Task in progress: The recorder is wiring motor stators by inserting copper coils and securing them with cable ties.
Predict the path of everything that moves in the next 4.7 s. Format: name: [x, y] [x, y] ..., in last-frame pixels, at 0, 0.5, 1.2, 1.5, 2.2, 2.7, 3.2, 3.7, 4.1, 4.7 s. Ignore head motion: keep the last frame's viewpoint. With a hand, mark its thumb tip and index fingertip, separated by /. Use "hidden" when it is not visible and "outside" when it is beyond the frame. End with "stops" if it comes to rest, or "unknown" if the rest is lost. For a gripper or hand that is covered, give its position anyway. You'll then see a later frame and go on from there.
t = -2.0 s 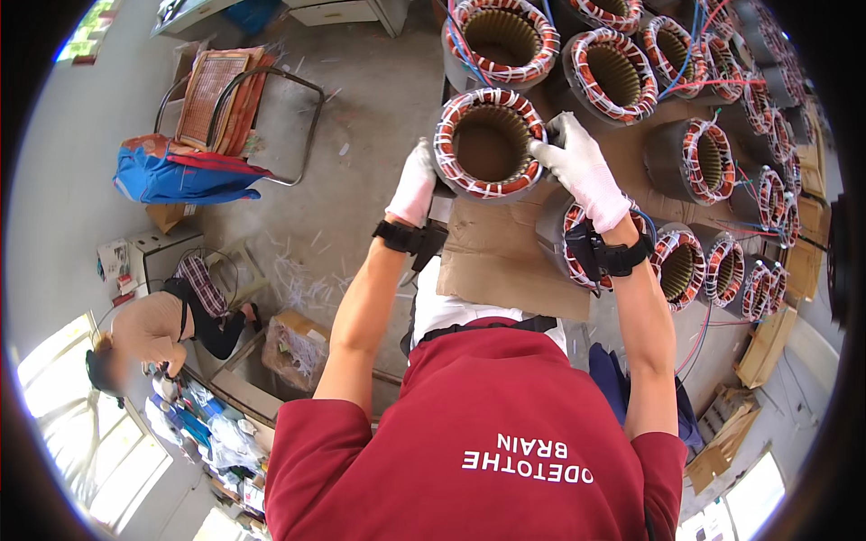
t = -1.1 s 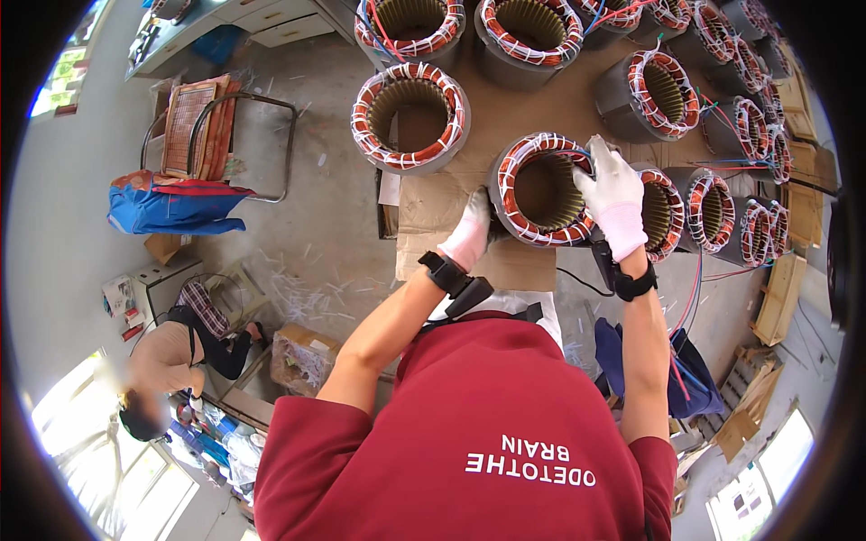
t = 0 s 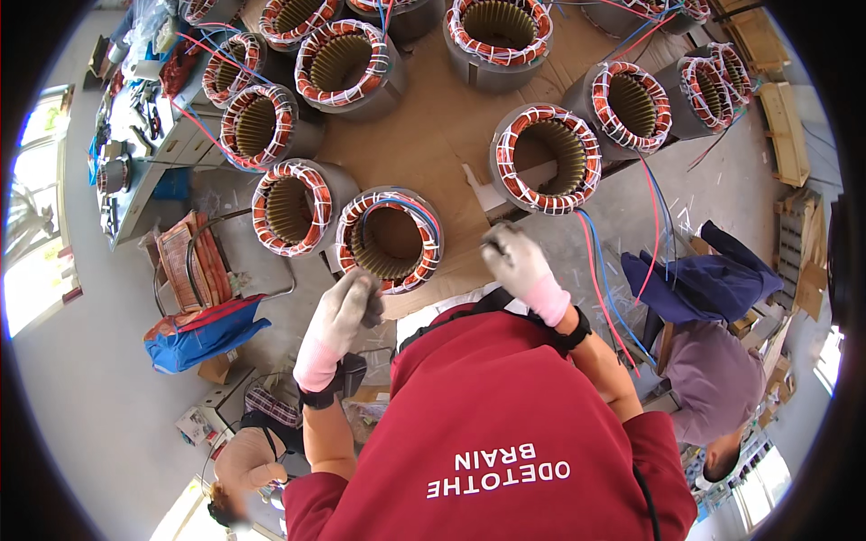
copper-wound motor stator: [545, 158] [545, 158] [533, 168] [482, 149] [411, 137] stops
copper-wound motor stator: [621, 108] [621, 108] [621, 108] [621, 108] [621, 108] [621, 108] [613, 114] [571, 134] [501, 195] [509, 180]
left hand: [363, 283]/[376, 295] [500, 112]/[479, 104] [519, 136]/[522, 118] [451, 120]/[442, 109] [373, 129]/[357, 120] [487, 284]/[498, 270] [559, 146]/[576, 142] [519, 174]/[537, 160] [493, 238]/[488, 229] [572, 242]/[560, 221]
right hand: [488, 251]/[488, 244] [587, 189]/[572, 188] [578, 184]/[558, 180] [526, 143]/[509, 135] [482, 140]/[481, 140] [632, 181]/[624, 176] [621, 115]/[609, 93] [586, 100]/[563, 103] [483, 132]/[473, 152] [601, 253]/[576, 235]

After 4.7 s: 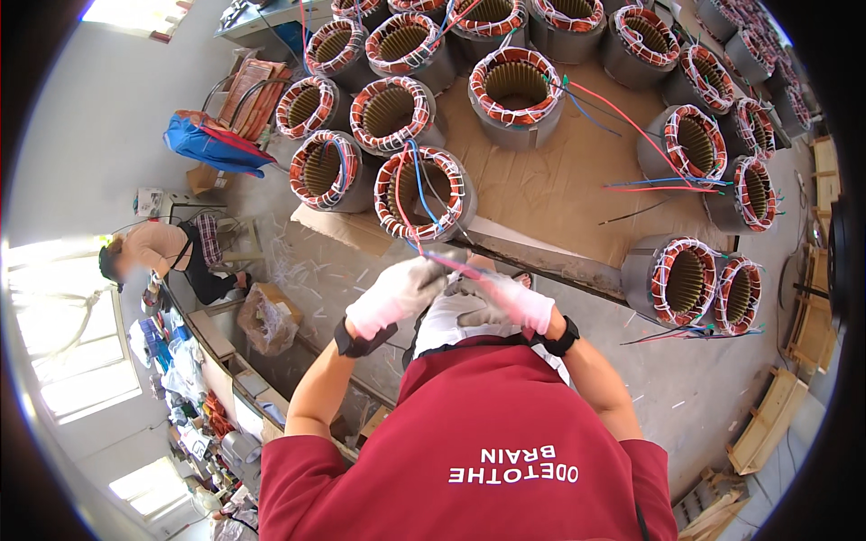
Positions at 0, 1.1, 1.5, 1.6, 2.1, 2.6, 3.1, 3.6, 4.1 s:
left hand: [434, 276]/[444, 258] [443, 278]/[454, 273] [409, 209]/[426, 205] [420, 204]/[443, 193] [366, 137]/[377, 110] [352, 139]/[361, 115] [348, 155]/[358, 127] [364, 119]/[382, 97] [378, 155]/[379, 143]
right hand: [464, 316]/[459, 288] [454, 217]/[446, 214] [455, 213]/[448, 197] [455, 220]/[448, 199] [405, 267]/[370, 240] [424, 286]/[408, 274] [427, 237]/[413, 237] [451, 216]/[451, 212] [437, 193]/[445, 193]

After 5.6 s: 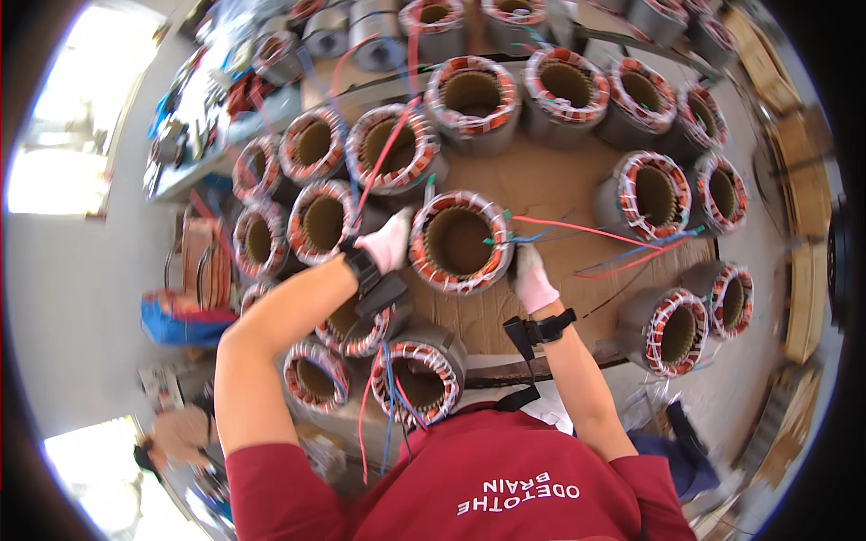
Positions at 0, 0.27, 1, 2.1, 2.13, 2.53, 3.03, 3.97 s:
copper-wound stator with green-tipped leads: [461, 242] [448, 246] [534, 413] [343, 508] [335, 506] [266, 453] [196, 359] [164, 197]
left hand: [426, 209]/[448, 213] [414, 208]/[440, 217] [469, 348]/[492, 352] [331, 506]/[338, 493] [327, 505]/[333, 494] [260, 451]/[265, 442] [191, 362]/[198, 352] [161, 199]/[167, 191]
right hand: [516, 230]/[499, 226] [501, 222]/[487, 222] [613, 355]/[585, 331] [323, 469]/[328, 470] [316, 470]/[321, 471] [253, 413]/[259, 419] [197, 321]/[200, 327] [176, 176]/[180, 181]

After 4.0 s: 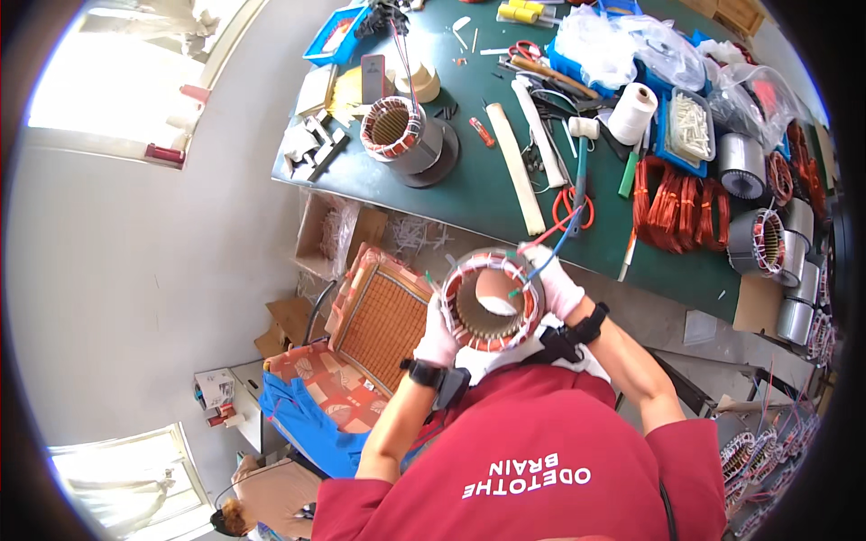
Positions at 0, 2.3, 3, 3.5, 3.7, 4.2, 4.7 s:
copper-wound stator with green-tipped leads: [492, 299] [489, 141] hidden hidden hidden hidden hidden
copper-wound stator with long leads: [401, 134] [381, 198] [598, 419] [533, 533] outside outside outside
left hand: [459, 280]/[475, 266] [386, 181]/[414, 182] [655, 400]/[639, 413] [584, 512]/[571, 511] [581, 535]/[571, 532] outside outside
right hand: [514, 252]/[510, 259] [445, 184]/[442, 185] [599, 445]/[607, 433] outside outside outside outside

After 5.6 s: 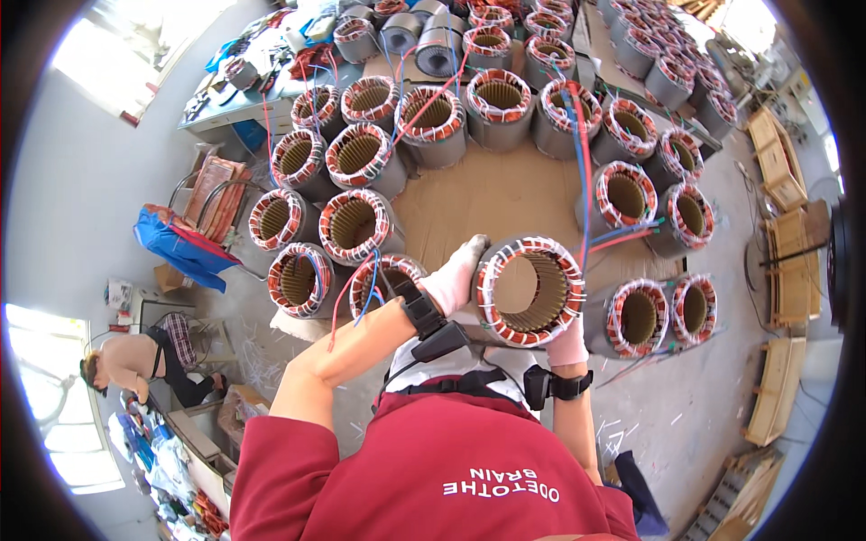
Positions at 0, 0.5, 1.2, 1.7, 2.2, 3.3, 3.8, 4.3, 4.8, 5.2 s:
copper-wound stator with long leads: [529, 291] [451, 228] [436, 194] [428, 192] [429, 180] [435, 172] [435, 172] hidden hidden hidden
left hand: [481, 239]/[493, 250] [411, 203]/[425, 206] [400, 208]/[386, 200] [414, 220]/[414, 212] [447, 318]/[452, 292] [243, 425]/[249, 416] [266, 427]/[262, 417] [223, 318]/[230, 322] [195, 138]/[201, 136] [198, 111]/[202, 109]
right hand: [539, 311]/[553, 278] [498, 210]/[479, 206] [478, 202]/[491, 173] [428, 233]/[424, 221] [424, 213]/[416, 200] [303, 422]/[299, 411] [215, 336]/[213, 325] [203, 229]/[206, 220] [235, 137]/[240, 130] [242, 93]/[247, 94]

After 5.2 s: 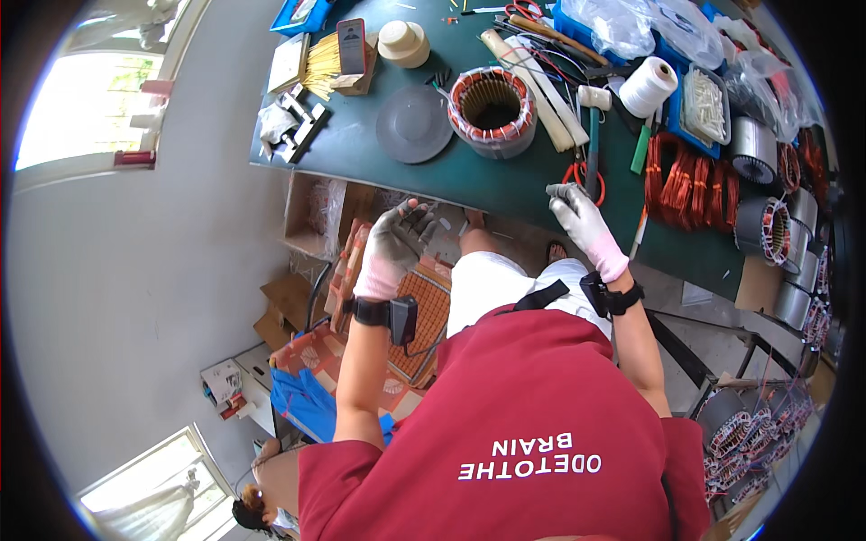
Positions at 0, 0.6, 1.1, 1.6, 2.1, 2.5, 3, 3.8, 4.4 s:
copper-wound stator with green-tipped leads: [492, 111] [515, 139] [484, 146] [403, 123] [401, 108] stops
spool of white binding cord: [648, 87] [648, 87] [648, 87] [648, 87] [648, 87] [648, 87] [648, 87] [643, 95] [668, 45]
left hand: [395, 207]/[410, 205] [485, 148]/[504, 151] [451, 143]/[470, 153] [380, 109]/[396, 113] [395, 140]/[399, 114] [486, 156]/[494, 145] [468, 150]/[475, 145] [554, 75]/[568, 68] [602, 68]/[615, 85]
right hand: [554, 203]/[550, 193] [565, 125]/[550, 127] [539, 143]/[518, 142] [456, 137]/[451, 140] [539, 143]/[536, 128] [532, 143]/[527, 134] [524, 125]/[536, 130] [643, 93]/[656, 66] [700, 54]/[705, 38]

